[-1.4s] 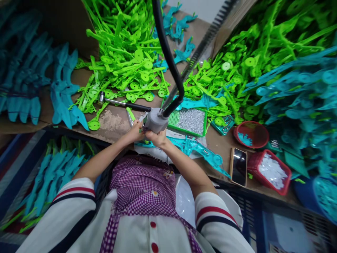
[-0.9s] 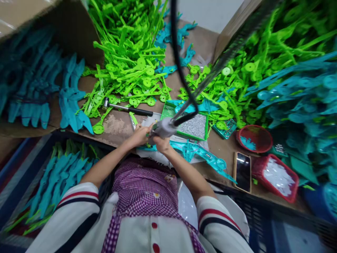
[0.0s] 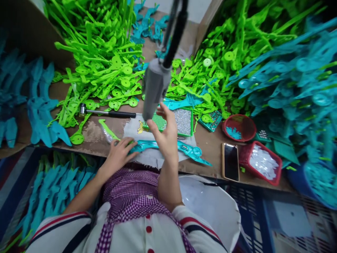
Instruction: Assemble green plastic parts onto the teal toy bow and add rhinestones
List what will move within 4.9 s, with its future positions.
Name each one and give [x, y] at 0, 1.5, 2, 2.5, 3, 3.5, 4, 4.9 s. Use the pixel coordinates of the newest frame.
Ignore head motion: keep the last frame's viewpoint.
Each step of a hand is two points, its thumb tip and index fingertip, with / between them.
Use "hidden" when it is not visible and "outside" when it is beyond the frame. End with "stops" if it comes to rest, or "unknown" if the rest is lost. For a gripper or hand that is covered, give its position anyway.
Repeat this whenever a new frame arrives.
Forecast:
grey electric screwdriver: [154, 88] [173, 79] stops
green plastic bow limb with round hub: hidden hidden hidden hidden [214, 102] [211, 127] [231, 110] [199, 148]
left hand: [137, 151]/[138, 144] [189, 155]/[197, 144] [191, 163]/[200, 144] [189, 142]/[187, 147] [187, 139]/[186, 139] [185, 134]/[183, 135] [184, 132]/[181, 131] [178, 142]/[179, 144]
right hand: [151, 121]/[156, 109] [199, 153]/[193, 152] [203, 159]/[198, 162] [211, 124]/[216, 116] [207, 107]/[213, 97] [206, 131]/[211, 129] [231, 132]/[233, 125] [185, 154]/[187, 147]

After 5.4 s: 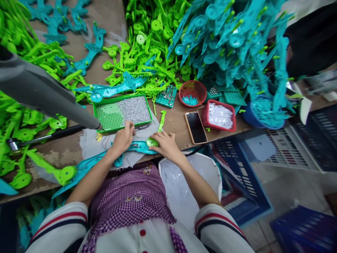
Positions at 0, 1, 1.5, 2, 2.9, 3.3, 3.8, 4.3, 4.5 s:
thin dark bowstring: [140, 129] [147, 139] [157, 136] [158, 138] [162, 131] [163, 128] [164, 127] stops
left hand: [132, 128]/[133, 127] [139, 135]/[140, 134] [155, 137]/[158, 136] [156, 137]/[157, 138] [159, 139]/[160, 134] [159, 147]/[161, 140] stops
right hand: [149, 147]/[149, 139] [153, 140]/[151, 145] [160, 136]/[157, 138] [158, 138]/[158, 139] [164, 129]/[162, 130] [165, 124]/[163, 125] [166, 124]/[164, 126] [164, 124]/[164, 125] [163, 124]/[163, 123]

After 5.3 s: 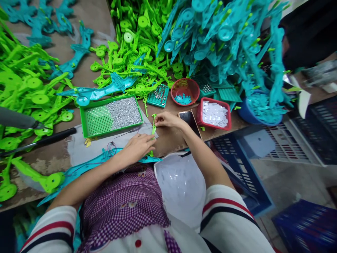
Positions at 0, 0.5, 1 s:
left hand: [153, 144]/[156, 138] [158, 129]/[159, 128] [148, 137]/[154, 135]

